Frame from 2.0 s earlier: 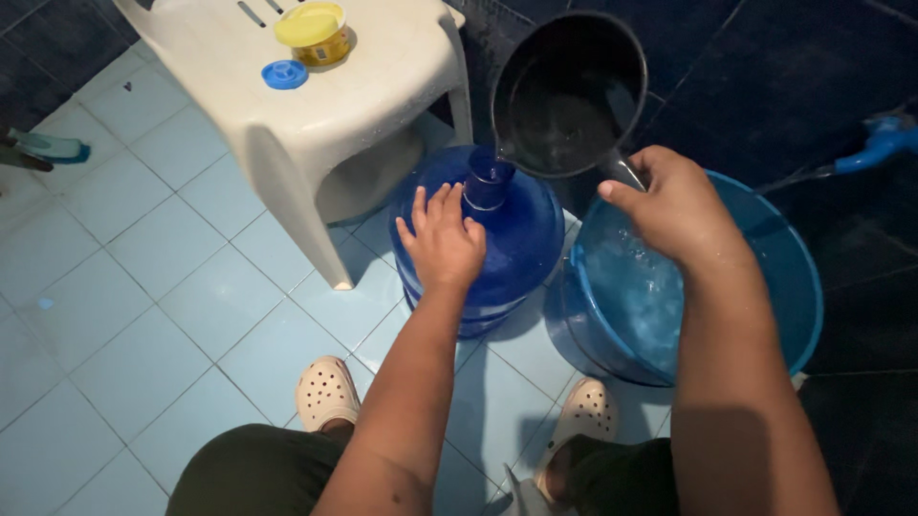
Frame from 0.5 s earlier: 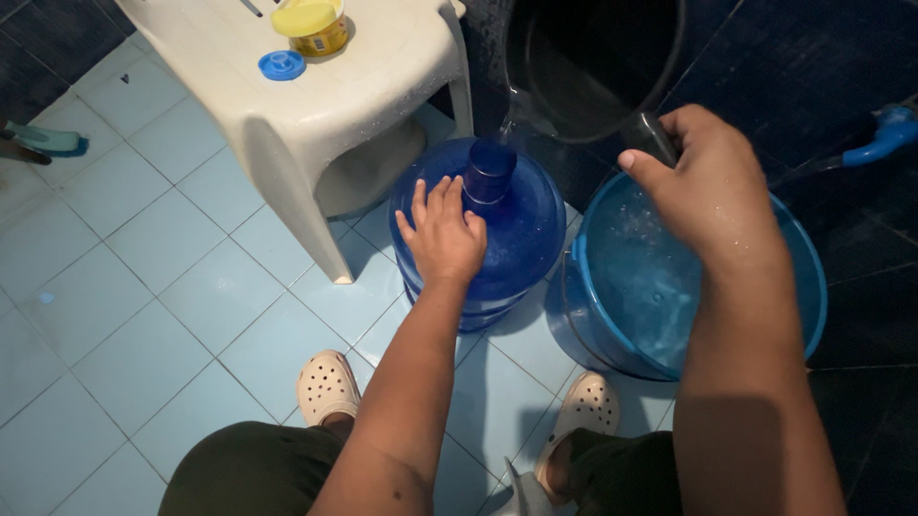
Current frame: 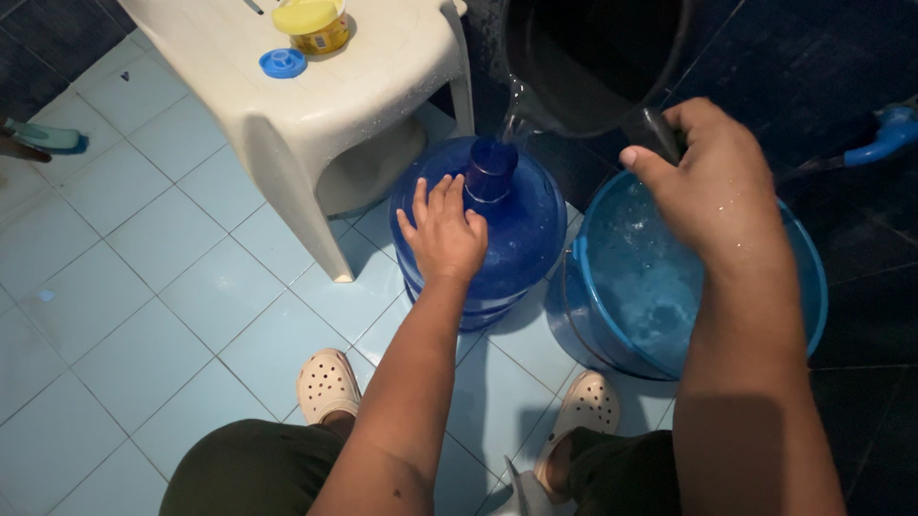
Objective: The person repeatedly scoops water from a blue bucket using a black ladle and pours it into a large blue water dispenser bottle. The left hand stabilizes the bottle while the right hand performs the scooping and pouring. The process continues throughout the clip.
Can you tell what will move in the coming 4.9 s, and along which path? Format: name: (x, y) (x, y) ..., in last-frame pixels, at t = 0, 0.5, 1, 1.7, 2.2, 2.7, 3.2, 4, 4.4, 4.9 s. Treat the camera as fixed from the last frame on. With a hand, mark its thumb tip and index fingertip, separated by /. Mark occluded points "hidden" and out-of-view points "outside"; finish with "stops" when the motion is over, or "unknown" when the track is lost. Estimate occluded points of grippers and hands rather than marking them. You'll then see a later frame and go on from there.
black plastic ladle: (595, 56) (595, 53) (593, 52) (586, 49) (608, 62) (704, 218) (665, 232) (672, 100) (596, 85) (606, 73)
right hand: (633, 154)/(664, 135) (630, 152)/(663, 131) (629, 152)/(659, 131) (622, 150)/(653, 126) (624, 168)/(641, 159) (710, 265)/(734, 254) (676, 276)/(690, 272) (697, 184)/(703, 196) (630, 172)/(651, 168) (638, 166)/(660, 160)

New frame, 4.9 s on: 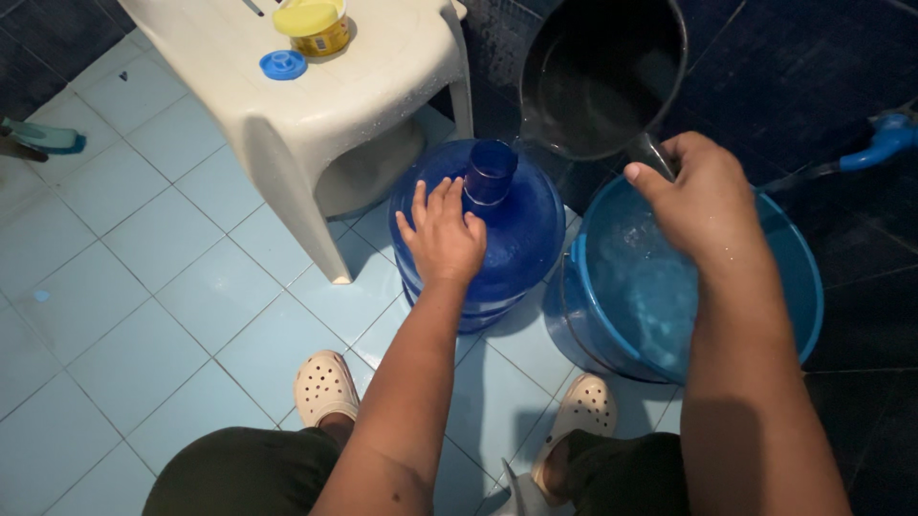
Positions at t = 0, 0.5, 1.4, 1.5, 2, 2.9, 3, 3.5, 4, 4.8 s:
black plastic ladle: (604, 77) (604, 72) (599, 68) (599, 67) (597, 65) (591, 61) (591, 61) (580, 59) (662, 118) (674, 225)
right hand: (635, 169)/(656, 163) (634, 165)/(658, 158) (630, 160)/(656, 151) (630, 162)/(657, 151) (627, 160)/(654, 148) (620, 160)/(651, 146) (620, 159)/(650, 148) (615, 159)/(645, 144) (678, 206)/(700, 191) (673, 280)/(684, 279)

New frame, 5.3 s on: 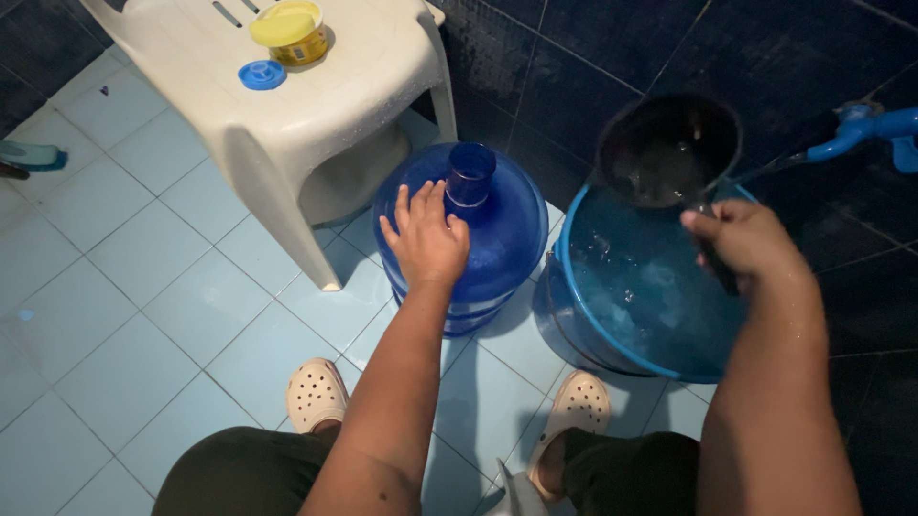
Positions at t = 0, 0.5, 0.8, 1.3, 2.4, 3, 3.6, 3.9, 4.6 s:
black plastic ladle: (668, 153) (594, 69) (574, 67) (577, 61) (563, 60) (554, 57) (546, 62) (570, 108) (663, 214)
right hand: (685, 216)/(690, 231) (620, 159)/(636, 160) (606, 161)/(626, 157) (606, 155)/(629, 144) (595, 152)/(620, 142) (589, 151)/(613, 141) (579, 163)/(606, 147) (597, 193)/(611, 193) (667, 265)/(681, 256)

